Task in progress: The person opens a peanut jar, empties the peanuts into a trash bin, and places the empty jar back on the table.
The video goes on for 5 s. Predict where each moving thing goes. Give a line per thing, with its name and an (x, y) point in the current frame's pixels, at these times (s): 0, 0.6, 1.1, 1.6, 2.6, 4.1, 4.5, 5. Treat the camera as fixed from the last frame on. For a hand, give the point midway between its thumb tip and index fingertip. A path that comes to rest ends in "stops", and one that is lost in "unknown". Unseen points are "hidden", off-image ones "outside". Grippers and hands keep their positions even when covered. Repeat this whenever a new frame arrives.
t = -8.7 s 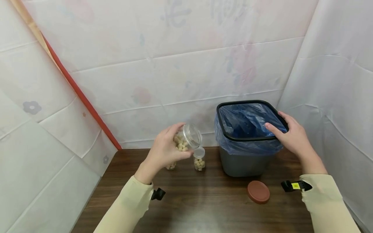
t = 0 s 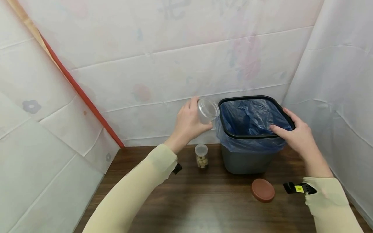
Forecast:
wide clear open jar: (206, 111) (166, 120) (148, 133) (144, 145) (144, 153) (144, 156) stops
left hand: (200, 111) (165, 120) (146, 133) (140, 143) (139, 151) (139, 154) (137, 152) (144, 138)

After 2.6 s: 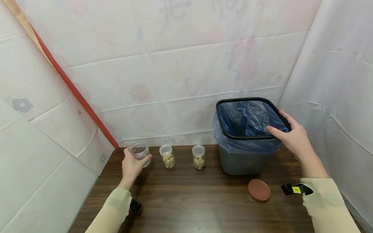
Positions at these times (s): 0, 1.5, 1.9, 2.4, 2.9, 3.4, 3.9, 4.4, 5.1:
left hand: (135, 152) (135, 155) (133, 153) (141, 139) (158, 145) (161, 152) (162, 155) (164, 156) (165, 155)

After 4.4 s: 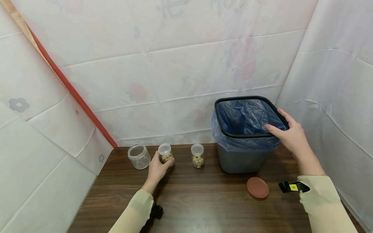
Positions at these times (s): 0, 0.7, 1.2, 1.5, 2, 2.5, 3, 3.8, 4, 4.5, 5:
small clear lidded peanut jar: (166, 155) (167, 153) (170, 157) (175, 160) (178, 165) (186, 171) (192, 175) (198, 182) stops
left hand: (163, 155) (164, 154) (168, 158) (173, 161) (176, 166) (183, 173) (187, 178) (193, 186) stops
right hand: (270, 115) (271, 116) (275, 117) (278, 125) (267, 151) (223, 180) (203, 181) (200, 177) stops

